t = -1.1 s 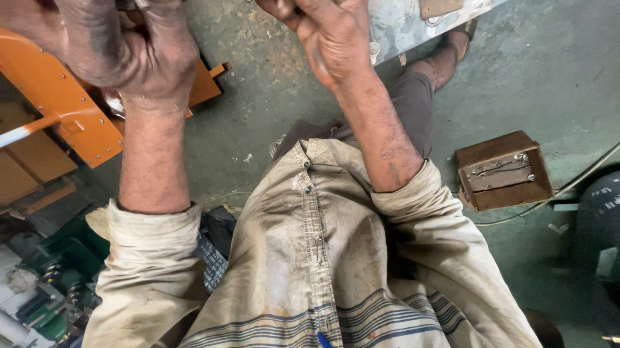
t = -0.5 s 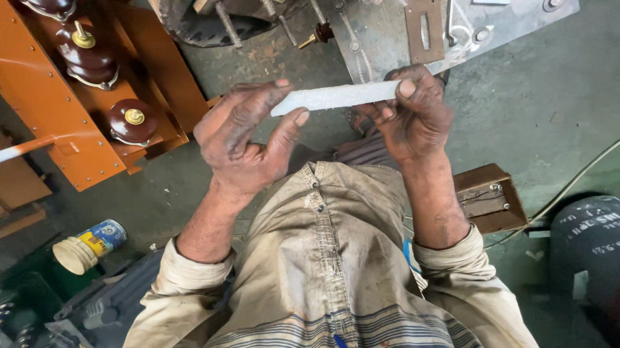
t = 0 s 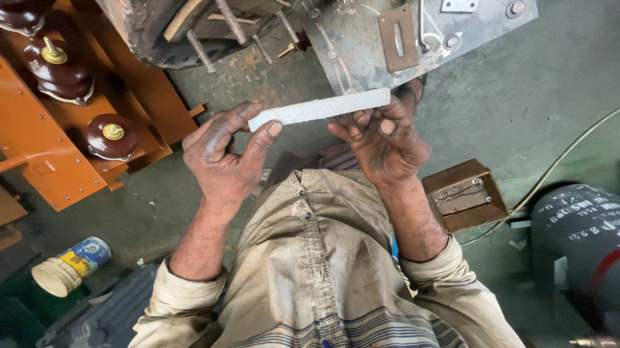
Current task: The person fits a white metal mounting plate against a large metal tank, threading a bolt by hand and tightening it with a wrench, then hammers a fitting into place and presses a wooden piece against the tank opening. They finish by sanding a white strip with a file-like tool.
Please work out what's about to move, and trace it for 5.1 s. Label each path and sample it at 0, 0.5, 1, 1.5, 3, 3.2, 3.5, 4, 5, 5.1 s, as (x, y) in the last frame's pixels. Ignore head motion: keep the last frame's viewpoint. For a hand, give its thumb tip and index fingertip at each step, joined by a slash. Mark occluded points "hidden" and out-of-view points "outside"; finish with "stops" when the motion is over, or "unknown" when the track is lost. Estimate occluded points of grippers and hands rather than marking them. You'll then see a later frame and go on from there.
white flat strip: (320, 108) (325, 108) (285, 99) (240, 30) hidden hidden (238, 29) (242, 26) (359, 170) (361, 171)
left hand: (277, 126)/(256, 108) (285, 136)/(269, 111) (265, 116)/(243, 96) (206, 34)/(173, 16) (206, 34)/(181, 18) (211, 37)/(177, 26) (197, 26)/(139, 23) (233, 41)/(184, 16) (348, 179)/(338, 170) (350, 180)/(339, 173)
right hand: (391, 127)/(372, 113) (382, 112)/(371, 100) (322, 89)/(317, 76) (294, 41)/(285, 28) (290, 43)/(292, 43) unknown

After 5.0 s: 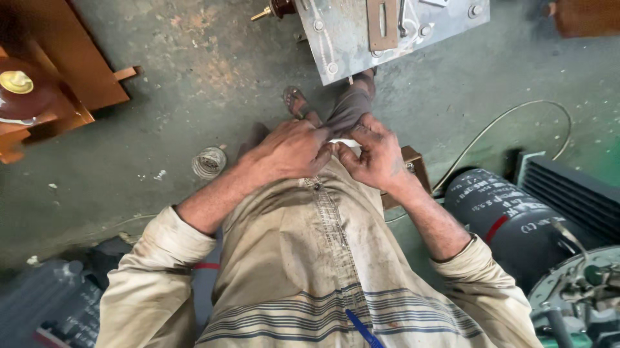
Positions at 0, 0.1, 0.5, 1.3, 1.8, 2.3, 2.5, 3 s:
white flat strip: (341, 142) (341, 143) (344, 147) (328, 126) (316, 109) (391, 97) (393, 102) (339, 102)
left hand: (329, 151)/(318, 142) (329, 152)/(318, 145) (334, 156)/(323, 147) (344, 147)/(337, 139) (314, 89)/(335, 85) (376, 88)/(398, 76) (381, 90)/(397, 76) (316, 74)/(338, 59)
right hand: (337, 148)/(340, 139) (337, 148)/(338, 139) (343, 150)/(340, 145) (344, 126)/(344, 124) outside (410, 53)/(405, 25) (415, 53)/(405, 43) (384, 137)/(376, 133)

